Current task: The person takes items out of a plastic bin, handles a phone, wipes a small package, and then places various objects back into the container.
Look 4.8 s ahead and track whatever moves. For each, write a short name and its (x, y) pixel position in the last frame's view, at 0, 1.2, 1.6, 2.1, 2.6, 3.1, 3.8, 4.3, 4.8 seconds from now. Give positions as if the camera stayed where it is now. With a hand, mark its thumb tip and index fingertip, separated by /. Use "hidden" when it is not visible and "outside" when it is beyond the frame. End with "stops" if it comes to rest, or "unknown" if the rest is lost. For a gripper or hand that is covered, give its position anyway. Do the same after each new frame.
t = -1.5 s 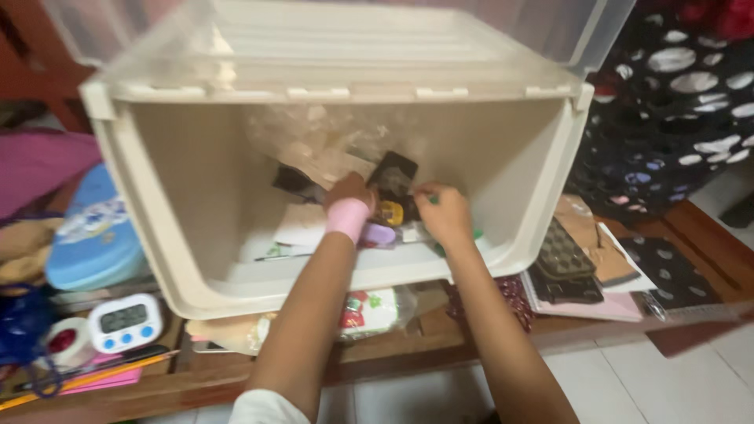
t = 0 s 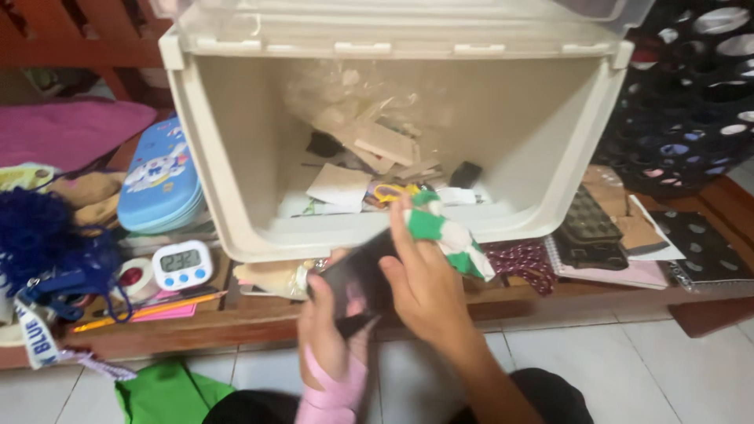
black smartphone: (359, 280) (267, 321) (267, 339) (412, 363) (474, 276) (459, 263) stops
green and white cloth: (448, 233) (330, 365) (337, 404) outside (491, 348) (487, 338) (495, 212) (483, 152) (478, 156)
left hand: (309, 278)/(343, 256) (221, 354)/(289, 303) (222, 372)/(283, 319) (391, 376)/(398, 345) (465, 294)/(447, 276) (461, 284)/(442, 278) (414, 157)/(412, 149) (388, 168)/(397, 156) (392, 162)/(400, 158)
right hand: (388, 259)/(400, 204) outside/(257, 405) outside/(259, 416) (454, 417)/(457, 396) (512, 305)/(507, 322) (486, 286)/(471, 306) (477, 146)/(472, 139) (427, 158)/(421, 158) (421, 168)/(423, 169)

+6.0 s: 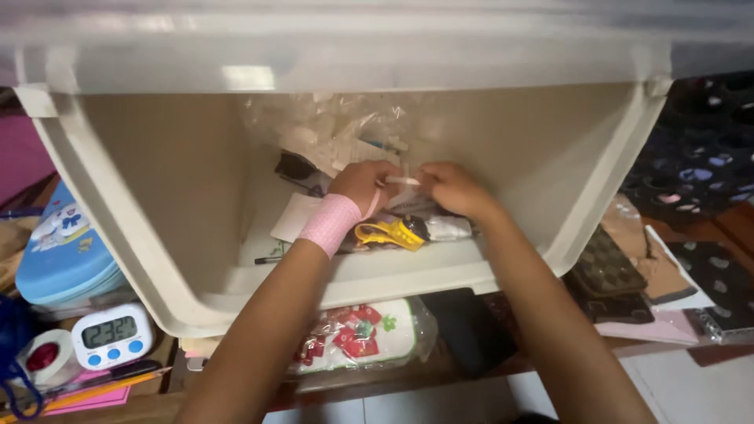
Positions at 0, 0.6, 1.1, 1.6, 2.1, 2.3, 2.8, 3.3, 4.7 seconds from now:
green and white cloth: hidden (478, 228) (586, 117) (546, 122) (528, 142) (538, 152) (508, 224) (306, 421) outside
small white stick-shaped package: (402, 180) (466, 228) (585, 122) (522, 100) (509, 110) (515, 122) (474, 213) outside outside
clear hinged bin lid: (365, 41) (365, 41) (375, 13) outside outside outside stops
left hand: (397, 185)/(399, 173) (347, 179)/(346, 126) (298, 63)/outside (342, 89)/outside (328, 89)/(313, 38) (324, 96)/(311, 31) (329, 156)/(317, 109) outside/(268, 375) outside
right hand: (424, 181)/(422, 187) (500, 197)/(487, 222) (642, 107)/(591, 134) (566, 90)/(535, 109) (553, 96)/(530, 121) (559, 109)/(537, 131) (519, 181)/(506, 214) (282, 372)/(273, 343) outside

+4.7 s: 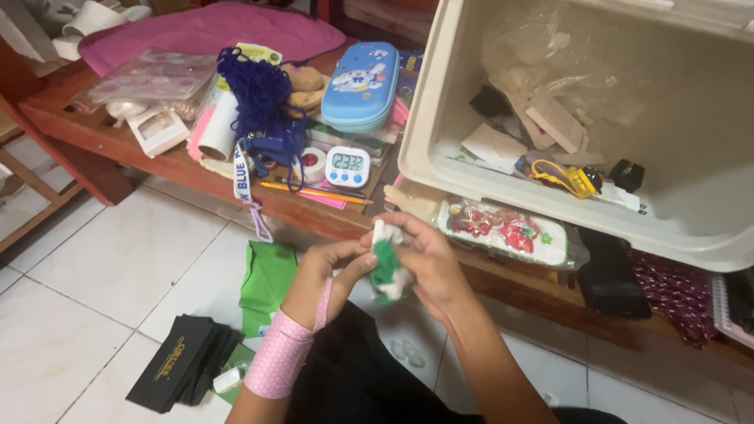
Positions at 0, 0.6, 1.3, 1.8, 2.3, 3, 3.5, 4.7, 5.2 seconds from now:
green and white cloth: (388, 264) (387, 278) (394, 283) (400, 281) (405, 285) (496, 225) outside (486, 30) (428, 145)
small white stick-shaped package: (379, 231) (389, 250) (384, 270) (372, 224) (392, 220) (386, 225) stops
cream plastic storage bin: (595, 124) (595, 124) (595, 124) (595, 124) (595, 124) (595, 124) (595, 124) (627, 104) (617, 114)
left hand: (374, 260)/(379, 248) (375, 274)/(385, 271) (365, 273)/(361, 268) (360, 230)/(359, 221) (380, 223)/(377, 212) (433, 115)/(430, 86) (442, 29)/outside (444, 36)/outside (445, 38)/outside
right hand: (390, 247)/(380, 226) (388, 260)/(383, 246) (406, 275)/(394, 265) (410, 271)/(398, 241) (411, 274)/(409, 229) (548, 196)/(530, 192) outside outside (386, 51)/(384, 30)

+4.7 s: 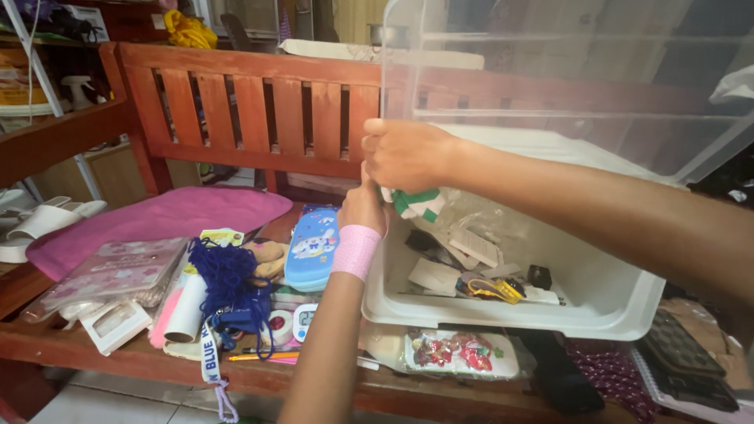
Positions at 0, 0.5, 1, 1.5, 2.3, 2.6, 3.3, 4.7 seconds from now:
green and white cloth: (416, 203) (395, 285) (370, 385) (473, 169) (493, 176) (493, 183) (472, 214) (524, 371)
clear hinged bin lid: (565, 71) (573, 175) (558, 283) (537, 280) (532, 253) (538, 258) (534, 250) (521, 269)
left hand: (385, 200)/(368, 161) (386, 202)/(374, 165) (377, 195)/(375, 180) (410, 201)/(386, 209) (410, 206)/(405, 227) (408, 208)/(402, 228) (411, 221)/(403, 211) (555, 176)/(531, 157)
right hand: (387, 177)/(394, 169) (354, 229)/(352, 217) (377, 389)/(348, 344) (441, 182)/(448, 156) (417, 177)/(417, 169) (416, 177)/(420, 172) (463, 215)/(451, 193) (548, 320)/(540, 300)

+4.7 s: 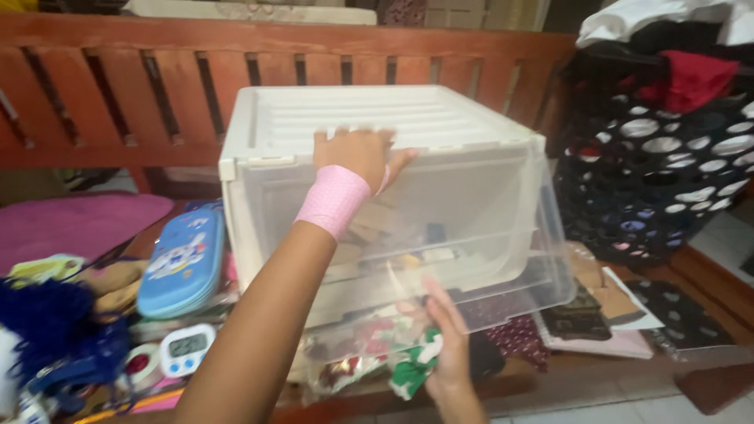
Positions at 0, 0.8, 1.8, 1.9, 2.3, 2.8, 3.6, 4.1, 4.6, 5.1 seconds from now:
green and white cloth: (416, 365) (424, 362) hidden hidden hidden hidden (564, 327) (530, 227) (484, 177) (490, 178)
clear hinged bin lid: (406, 253) (375, 260) (352, 261) (355, 251) (351, 237) (355, 240) (378, 257) (390, 91) (381, 48) (373, 50)
cream plastic storage bin: (383, 212) (366, 213) (363, 219) (367, 210) (368, 201) (364, 203) (380, 222) stops
left hand: (414, 153)/(392, 132) (390, 131)/(374, 148) (511, 149)/(487, 149) (510, 147)/(485, 148) (505, 148)/(483, 149) (505, 145)/(482, 147) (389, 330)/(401, 295) (348, 111)/(365, 42) (364, 113)/(349, 52) (365, 110)/(344, 51)
right hand: (433, 306)/(428, 284) (422, 326)/(425, 303) (522, 167)/(529, 198) (519, 165)/(528, 197) (517, 170)/(531, 206) (516, 169)/(527, 203) (576, 259)/(562, 261) (552, 154)/(567, 116) (478, 134)/(497, 76) (481, 140)/(486, 92)

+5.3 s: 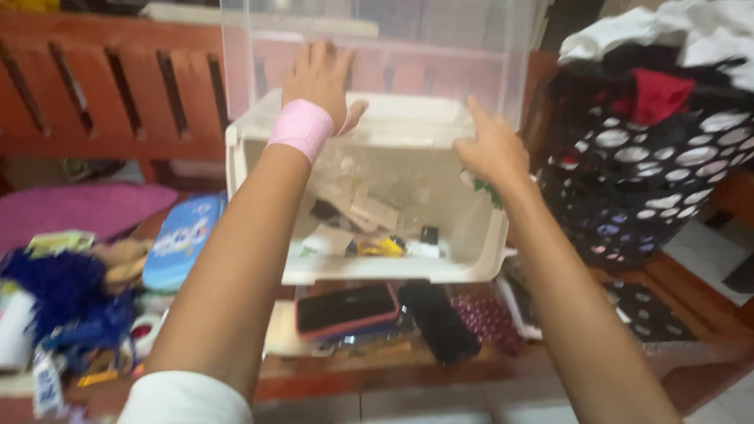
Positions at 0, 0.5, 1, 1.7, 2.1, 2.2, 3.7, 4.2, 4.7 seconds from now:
green and white cloth: (481, 186) (441, 238) (495, 193) (412, 168) (356, 152) (346, 158) hidden hidden hidden
clear hinged bin lid: (377, 47) (388, 92) (383, 55) (394, 40) (377, 77) (367, 84) hidden hidden hidden
cream plastic storage bin: (368, 194) (368, 194) (373, 201) (382, 189) (385, 196) (386, 195) (375, 187) (389, 183) (363, 190)
left hand: (361, 107)/(349, 49) (341, 136)/(343, 75) (264, 99)/(220, 82) (257, 118)/(254, 115) (247, 124)/(230, 120) (244, 130)/(229, 129) (242, 128)/(232, 138) (241, 130)/(238, 142) (243, 129)/(237, 148)
right hand: (461, 145)/(474, 95) (424, 184)/(447, 132) (499, 115)/(516, 119) (459, 105)/(492, 70) (267, 141)/(275, 77) (254, 136)/(275, 72) unknown

